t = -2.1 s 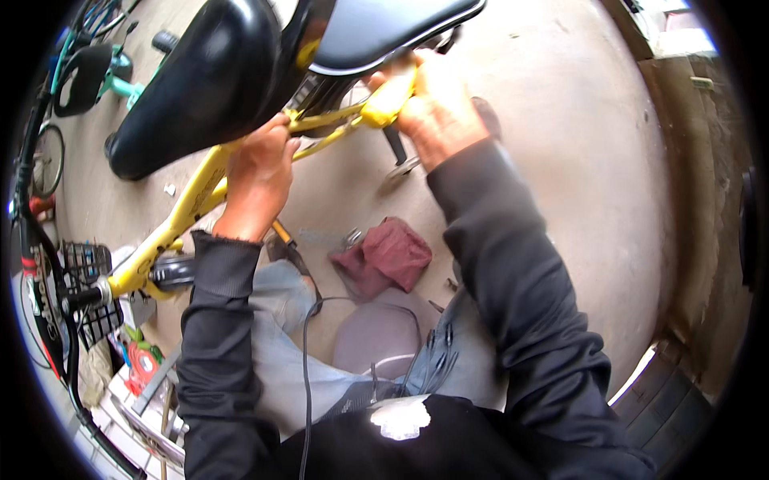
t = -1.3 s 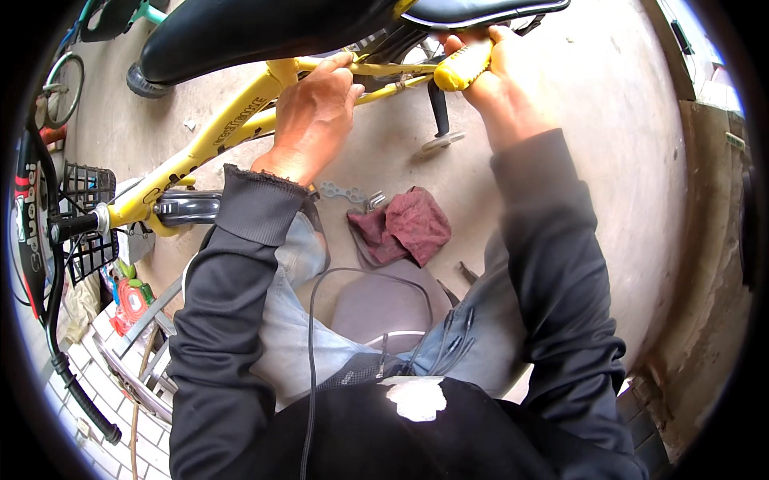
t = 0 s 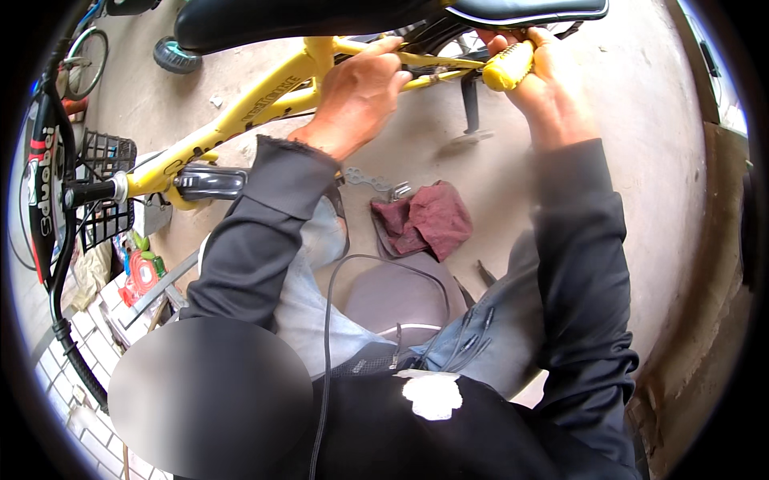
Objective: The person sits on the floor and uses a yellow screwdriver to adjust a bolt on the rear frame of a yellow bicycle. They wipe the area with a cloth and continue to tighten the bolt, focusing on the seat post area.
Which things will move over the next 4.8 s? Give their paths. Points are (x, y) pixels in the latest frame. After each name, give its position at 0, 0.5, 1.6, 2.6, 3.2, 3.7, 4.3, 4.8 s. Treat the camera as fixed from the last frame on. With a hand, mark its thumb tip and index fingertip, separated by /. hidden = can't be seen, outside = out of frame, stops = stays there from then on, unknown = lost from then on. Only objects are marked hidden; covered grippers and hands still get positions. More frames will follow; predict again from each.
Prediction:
yellow-handled screwdriver: (509, 65) (519, 62) (513, 106) (440, 187) (439, 189) (428, 190) (407, 172) (388, 160)
yellow child's bicycle: (294, 79) (292, 80) (316, 79) (228, 129) (228, 127) (244, 117) (256, 105) (266, 95)
small metal bolt: hidden hidden hidden hidden hidden hidden (396, 122) (382, 111)
left hand: (404, 73)/(384, 76) (396, 73)/(381, 79) (379, 73)/(370, 70) (327, 92)/(316, 95) (330, 91)/(320, 90) (319, 87)/(304, 91) (345, 70)/(339, 82) (362, 68)/(356, 71)
right hand: (533, 25)/(505, 17) (537, 28)/(512, 27) (525, 61)/(509, 68) (426, 144)/(419, 157) (425, 144)/(418, 154) (416, 144)/(408, 156) (400, 125)/(393, 133) (383, 117)/(380, 116)

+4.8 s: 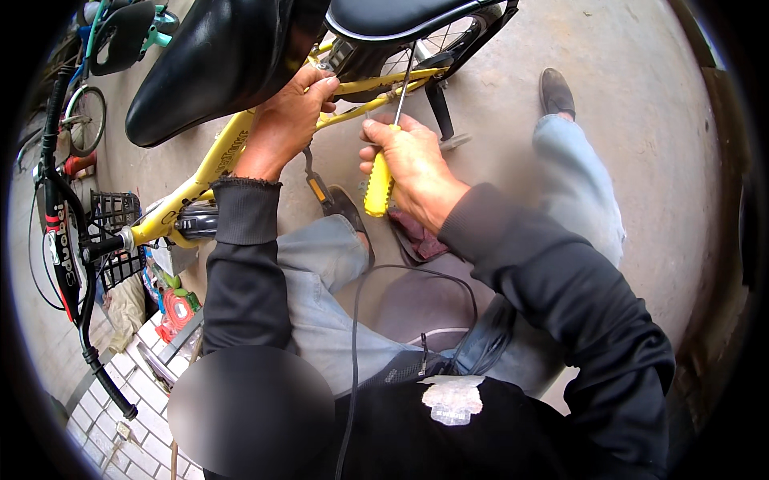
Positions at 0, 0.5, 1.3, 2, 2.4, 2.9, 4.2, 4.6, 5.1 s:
yellow-handled screwdriver: (383, 168) (364, 157) (396, 187) (397, 183) (404, 185) (411, 189) (479, 140) (472, 132) (473, 134)
maroon cloth: (415, 234) (415, 234) (415, 234) (415, 234) (415, 234) (415, 234) (415, 234) (415, 234) (416, 214)
small metal bolt: (367, 118) (340, 115) (370, 141) (371, 132) (377, 133) (378, 140) (341, 125) stops
small metal nut: hidden hidden (338, 86) hidden hidden (368, 132) hidden hidden hidden
left hand: (335, 79)/(332, 82) (336, 88)/(332, 95) (330, 85)/(357, 74) (337, 99)/(349, 98) (357, 116)/(373, 114) (376, 137)/(386, 131) (335, 118)/(331, 131) stops
right hand: (369, 124)/(367, 124) (349, 116)/(349, 118) (376, 147)/(376, 149) (381, 138)/(377, 141) (388, 138)/(380, 144) (394, 139)/(384, 148) (487, 145)/(489, 146) (486, 134)/(478, 122) (447, 197)/(448, 186)

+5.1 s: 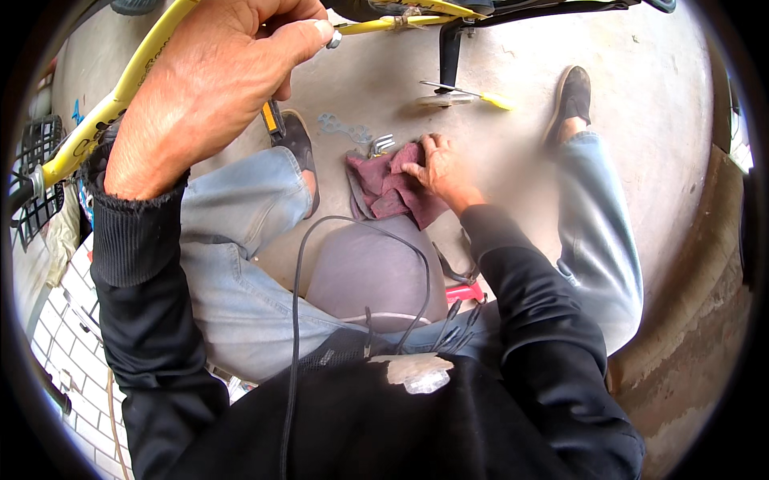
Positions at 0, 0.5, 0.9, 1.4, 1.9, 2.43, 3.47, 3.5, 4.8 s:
maroon cloth: (396, 184) (362, 249) (276, 372) (439, 113) (332, 296) (424, 97) (58, 346) (58, 343) (184, 281)
small metal bolt: (333, 40) hidden hidden hidden (439, 30) hidden hidden hidden (385, 46)
left hand: (330, 27)/(313, 41) (343, 12)/(328, 24) (309, 13)/(326, 19) (404, 10)/(412, 23) (412, 23)/(416, 30) (379, 4)/(416, 15) (436, 74)/(423, 38) (432, 75)/(418, 40) (371, 48)/(356, 42)
right hand: (420, 155)/(423, 143) (414, 184)/(405, 168) (522, 149)/(496, 64) (438, 41)/outside (466, 17)/(411, 19) (434, 34)/outside (489, 31)/(461, 16) (485, 29)/(459, 13) (413, 20)/(403, 7)

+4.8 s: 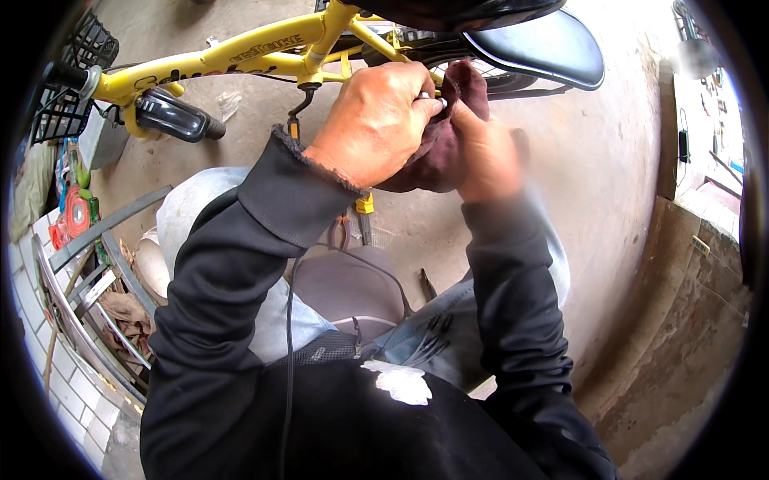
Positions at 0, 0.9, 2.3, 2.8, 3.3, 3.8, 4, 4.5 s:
maroon cloth: (439, 144) (438, 149) (443, 128) (439, 141) (436, 145) (433, 146) (430, 151) (439, 133)
left hand: (433, 102)/(422, 96) (432, 109)/(434, 99) (420, 100)/(429, 82) (428, 99)/(436, 87) (413, 101)/(424, 89) (412, 105)/(422, 92) (420, 101)/(423, 88) (423, 93)/(423, 95)
right hand: (454, 92)/(443, 81) (450, 94)/(430, 84) (445, 98)/(433, 82) (454, 91)/(428, 83) (441, 98)/(426, 88) (441, 97)/(426, 86) (448, 97)/(433, 88) (450, 98)/(442, 81)

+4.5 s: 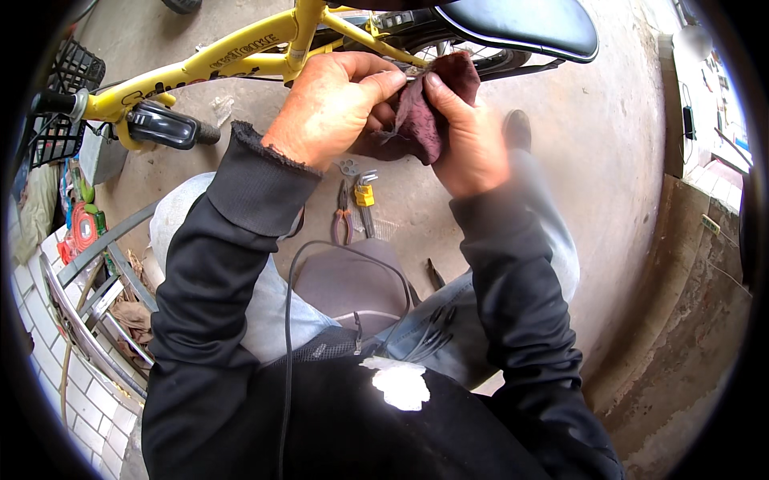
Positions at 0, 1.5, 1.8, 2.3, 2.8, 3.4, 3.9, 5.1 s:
maroon cloth: (421, 118) (395, 180) stops
small metal bolt: (411, 77) (433, 88) (447, 86) (445, 84) (448, 80) (414, 75) (389, 71) (379, 47)
small metal nut: hidden hidden (397, 71) (414, 80) (425, 86) hidden hidden hidden
left hand: (400, 78)/(403, 80) (403, 71)/(430, 73) (389, 56)/(430, 60) (419, 86)/(435, 67) (420, 87)/(430, 74) (380, 44)/(383, 39) (374, 21)/(377, 14) (376, 26)/(382, 21)
right hand: (431, 80)/(423, 64) (453, 85)/(436, 86) (464, 81)/(438, 81) (465, 81)/(441, 70) (465, 85)/(445, 72) (432, 77)/(419, 74) (403, 76)/(395, 77) (388, 50)/(386, 48)

